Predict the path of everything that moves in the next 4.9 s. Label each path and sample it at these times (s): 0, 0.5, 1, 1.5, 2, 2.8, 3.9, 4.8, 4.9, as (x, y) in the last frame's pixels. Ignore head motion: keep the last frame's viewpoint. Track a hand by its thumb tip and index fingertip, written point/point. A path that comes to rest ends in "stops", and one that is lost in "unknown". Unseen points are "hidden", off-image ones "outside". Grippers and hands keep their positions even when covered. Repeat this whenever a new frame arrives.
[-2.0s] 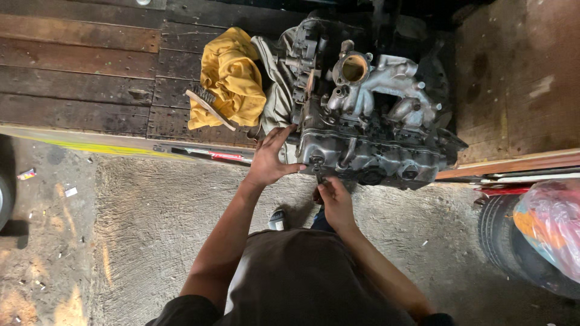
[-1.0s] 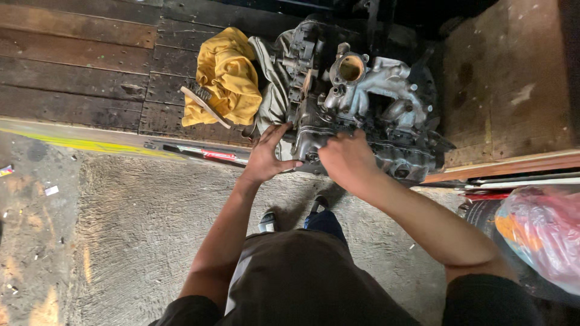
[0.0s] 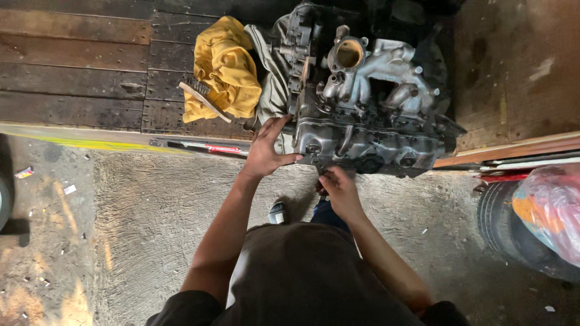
metal wrench: (322, 171) (315, 168) (311, 167) (326, 162) (326, 166) (326, 173) (323, 162) (334, 142) (339, 149)
right hand: (322, 179)/(319, 174) (315, 173)/(313, 168) (312, 171)/(309, 168) (330, 169)/(332, 164) (329, 152)/(329, 152) (328, 179)/(326, 172) (327, 170)/(327, 164) (348, 144)/(341, 141) (349, 158)/(344, 152)

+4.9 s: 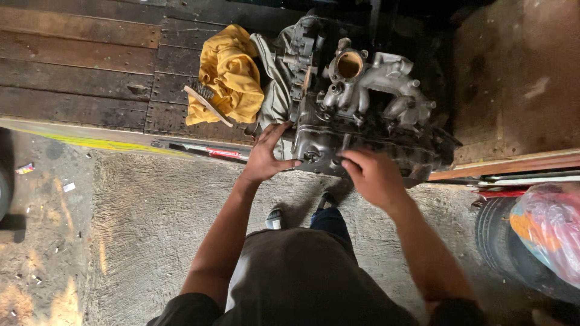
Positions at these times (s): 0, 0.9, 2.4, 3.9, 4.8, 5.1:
metal wrench: (337, 158) (316, 173) (332, 158) (318, 169) (331, 155) (329, 173)
right hand: (347, 166)/(342, 160) (318, 179)/(317, 175) (333, 163)/(336, 159) (320, 176)/(320, 169) (341, 155)/(341, 153) (333, 181)/(330, 175)

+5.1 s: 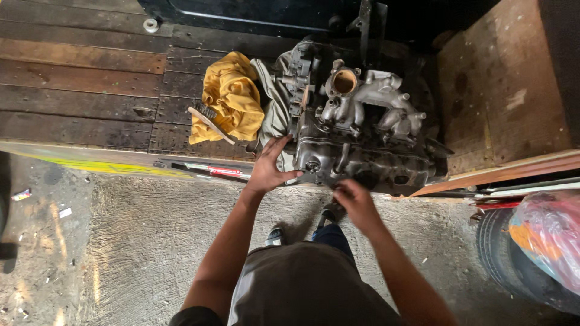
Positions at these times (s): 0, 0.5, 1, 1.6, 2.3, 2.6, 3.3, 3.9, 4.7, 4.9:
metal wrench: (332, 187) (321, 188) (321, 187) (329, 190) (326, 189) (324, 186) (325, 186) (325, 181) (340, 165) (341, 175)
right hand: (336, 194)/(333, 188) (322, 195)/(321, 187) (321, 193)/(320, 186) (332, 197)/(331, 191) (329, 196)/(329, 189) (326, 193)/(325, 186) (328, 192)/(329, 186) (327, 191)/(326, 188) (349, 170)/(348, 163) (341, 182)/(339, 177)

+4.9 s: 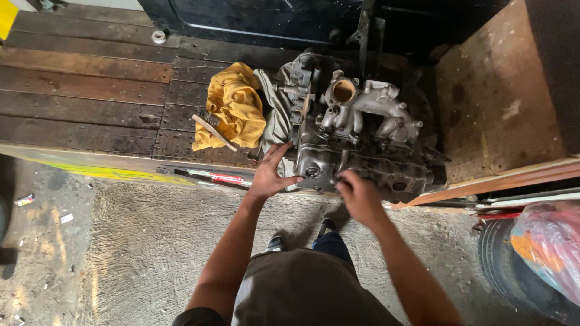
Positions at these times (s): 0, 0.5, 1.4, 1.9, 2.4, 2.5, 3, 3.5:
metal wrench: (337, 180) (318, 189) (318, 191) (325, 180) (323, 170) (330, 172) (317, 190) (312, 186)
right hand: (338, 187)/(336, 182) (321, 196)/(320, 192) (319, 196)/(318, 190) (334, 186)/(331, 183) (338, 180)/(329, 176) (341, 177)/(338, 168) (322, 200)/(322, 191) (316, 193)/(314, 186)

